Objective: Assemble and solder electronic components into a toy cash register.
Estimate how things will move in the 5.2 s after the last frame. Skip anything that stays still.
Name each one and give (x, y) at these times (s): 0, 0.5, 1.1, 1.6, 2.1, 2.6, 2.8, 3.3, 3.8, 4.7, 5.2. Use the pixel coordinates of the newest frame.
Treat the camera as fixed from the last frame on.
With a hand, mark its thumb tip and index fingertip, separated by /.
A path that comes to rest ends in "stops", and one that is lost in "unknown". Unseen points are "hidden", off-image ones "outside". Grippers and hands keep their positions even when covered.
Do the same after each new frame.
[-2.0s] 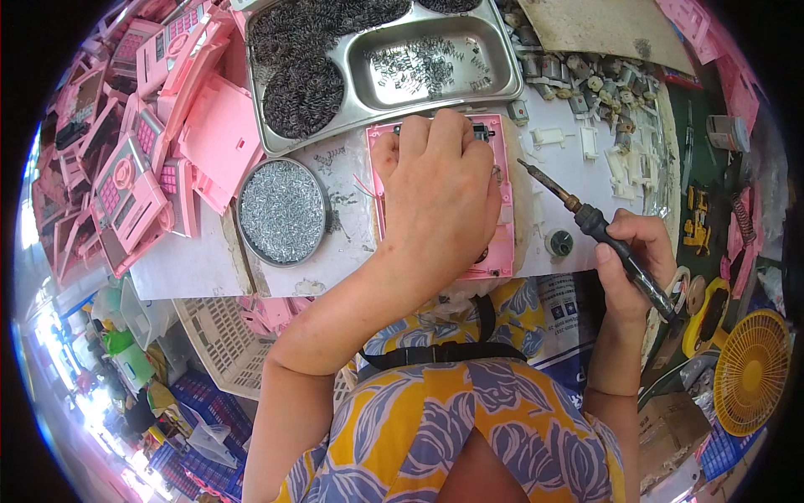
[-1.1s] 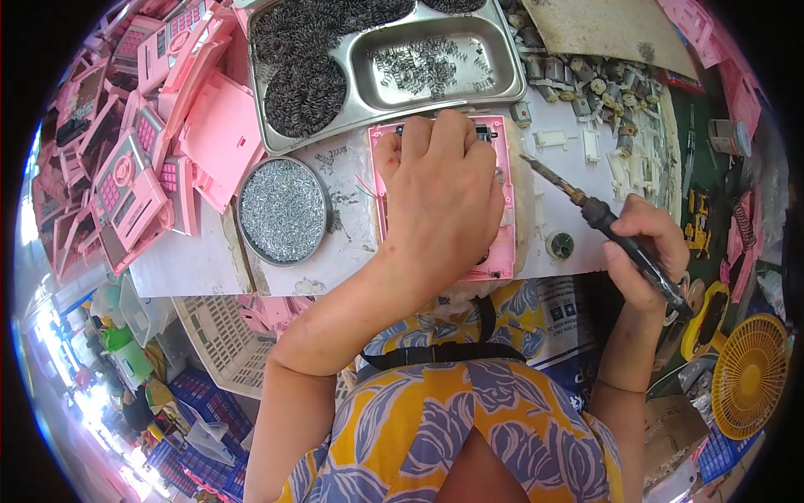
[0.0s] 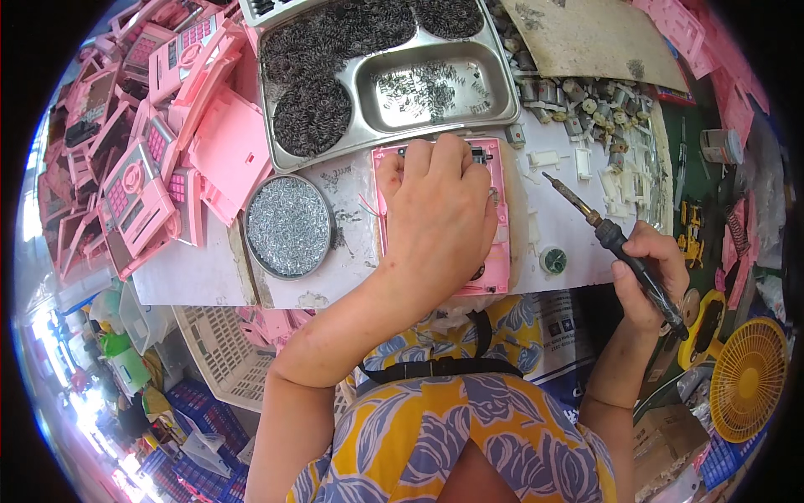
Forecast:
black soldering iron: (613, 239) (620, 240) (553, 178) (477, 132) (476, 126) (501, 165) (543, 191) (534, 232) (542, 232) (536, 221) (554, 226)
left hand: (483, 201)/(476, 197) (444, 229)/(421, 200) (446, 207)/(439, 201) (443, 200)/(442, 197) (449, 201)/(450, 202) (444, 195)/(434, 190) (440, 192)/(431, 190) stops
right hand: (612, 267)/(628, 245) (620, 269)/(635, 247) (544, 233)/(555, 185) (473, 194)/(464, 137) (466, 192)/(460, 134) (477, 222)/(484, 183) (538, 229)/(545, 203) (535, 253)/(534, 225) (543, 254)/(542, 229) (533, 240)/(527, 214) (557, 250)/(556, 223)

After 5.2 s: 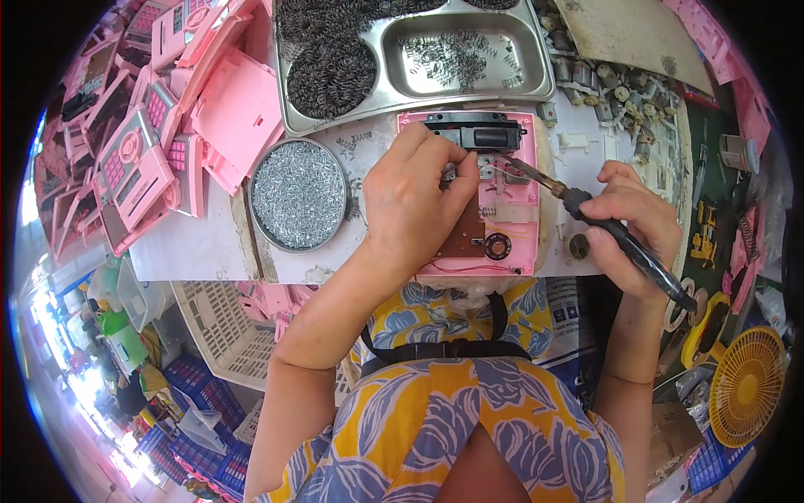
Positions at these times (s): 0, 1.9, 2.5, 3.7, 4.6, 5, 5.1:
black soldering iron: (588, 210) (537, 165) (611, 198) (595, 283) (590, 290) stops
left hand: (469, 163)/(456, 165) (497, 222)/(493, 215) (496, 231)/(502, 223) (491, 238)/(498, 228) (480, 250)/(501, 239) stops
right hand: (589, 235)/(591, 207) (526, 220)/(529, 174) (585, 248)/(605, 212) (597, 304)/(600, 278) (593, 314)/(594, 288) stops

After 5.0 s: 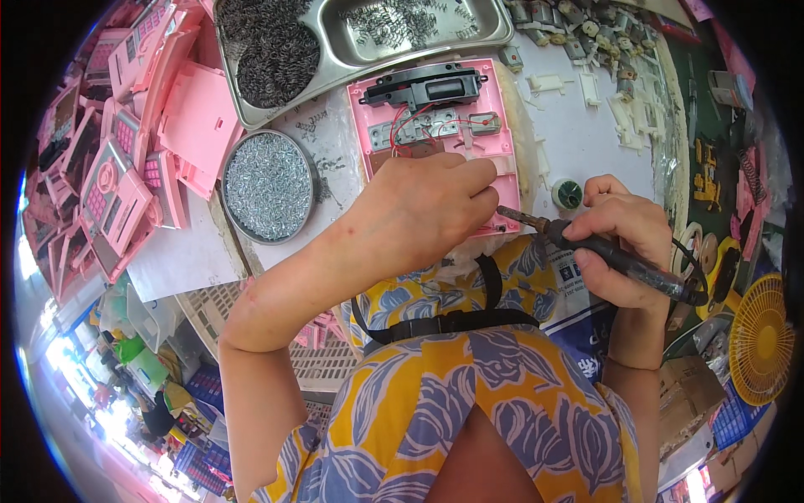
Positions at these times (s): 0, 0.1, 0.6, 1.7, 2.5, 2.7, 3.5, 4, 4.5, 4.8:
black soldering iron: (578, 239) (580, 242) (764, 263) (762, 203) stops
left hand: (464, 216)/(483, 200) (463, 217)/(482, 201) (454, 213)/(475, 196) (458, 152)/(481, 122) (451, 150)/(477, 121) (448, 154)/(474, 122) (422, 173)/(450, 143) (428, 222)/(468, 163) (509, 221)/outside (355, 104)/(346, 25)
right hand: (581, 261)/(578, 236) (587, 264)/(586, 236) (771, 275)/(773, 269) (512, 195)/(514, 174) (505, 123)/(518, 127) (500, 126)/(514, 131) outside unknown

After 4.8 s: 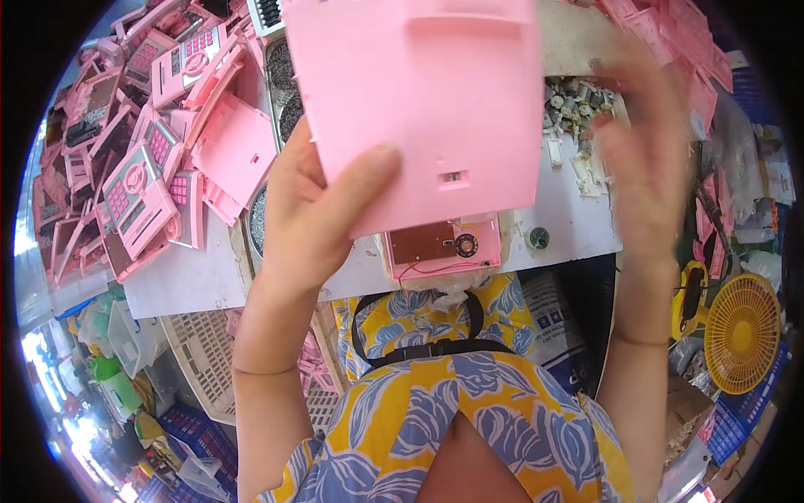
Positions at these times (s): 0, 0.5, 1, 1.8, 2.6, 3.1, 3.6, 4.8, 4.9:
pink toy panel with circuit board and black mechanism: (442, 241) (442, 209) (435, 211) hidden hidden hidden hidden hidden hidden
pink plastic back cover: (421, 107) (446, 198) (436, 203) stops
gray electric screwdriver: hidden hidden hidden outside (619, 240) (636, 224) (628, 287) (636, 201) (625, 212)
left hand: (411, 160)/(398, 106) (423, 229)/(379, 160) (408, 258)/(380, 212) (303, 211)/(294, 213) (446, 246)/(439, 239) (303, 210)/(294, 208) (351, 222)/(338, 218) (465, 225)/(452, 226) (466, 232)/(450, 233)
right hand: (585, 123)/(608, 40) (495, 244)/(502, 190) (487, 246)/(481, 190) outside (510, 273)/(519, 191) (553, 238)/(552, 183) (538, 292)/(554, 259) (548, 196)/(561, 166) (524, 197)/(542, 172)

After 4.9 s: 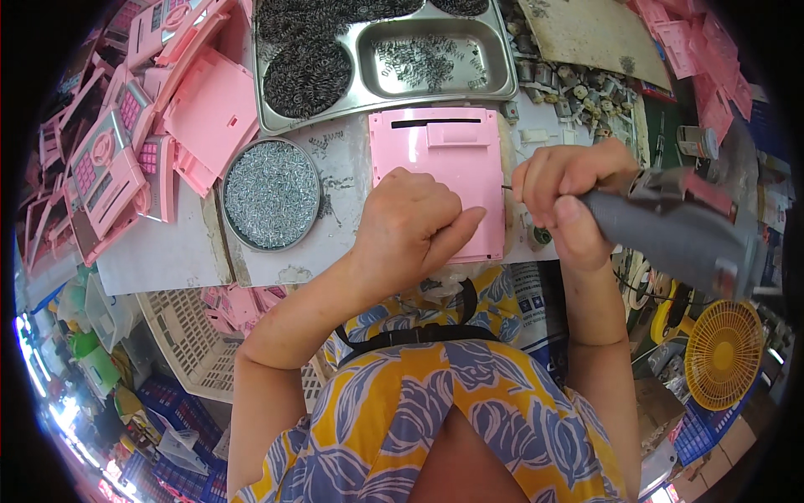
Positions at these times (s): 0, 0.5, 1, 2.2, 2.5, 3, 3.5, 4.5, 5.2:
gray electric screwdriver: (647, 229) (683, 274) (663, 125) (660, 188) (627, 128) (551, 38) (620, 138) (544, 110) (624, 218)
left hand: (469, 221)/(451, 220) (480, 225)/(482, 216) (319, 164)/(307, 153) (399, 198)/(398, 192) (359, 186)/(343, 180) (281, 178)/(272, 183) (379, 197)/(371, 187) (322, 190)/(307, 191) (394, 245)/(388, 222)
right hand: (557, 203)/(576, 175) (642, 298)/(646, 229) (592, 100)/(587, 69) (489, 218)/(473, 99) (384, 118)/(378, 55) (351, 74)/(358, 51) (342, 170)/(341, 88) (326, 184)/(347, 139) (388, 322)/(390, 230)

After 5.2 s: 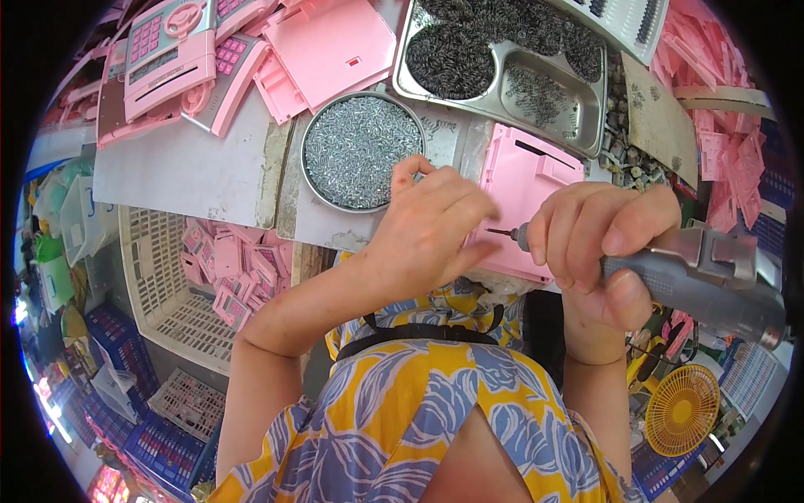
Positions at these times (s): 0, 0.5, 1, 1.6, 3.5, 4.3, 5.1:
pink plastic back cover: (525, 199) (523, 201) (533, 214) hidden hidden hidden hidden
gray electric screwdriver: (666, 274) (599, 332) (727, 323) (715, 241) (658, 127) stops
pink toy panel with keypad and gray mechanism: (170, 53) (170, 53) (170, 53) (170, 53) (518, 205) stops
left hand: (479, 243)/(489, 222) (461, 238)/(484, 225) (571, 188)/(580, 159) (158, 173)/(166, 163) (537, 261)/(546, 234) (471, 279)/(480, 273) (444, 278)/(454, 258)
right hand: (605, 297)/(616, 237) (486, 314)/(510, 293) (736, 400)/(747, 356) (718, 303)/(718, 212) (568, 244)/(567, 218) (502, 303)/(512, 269) (462, 276)/(469, 257)

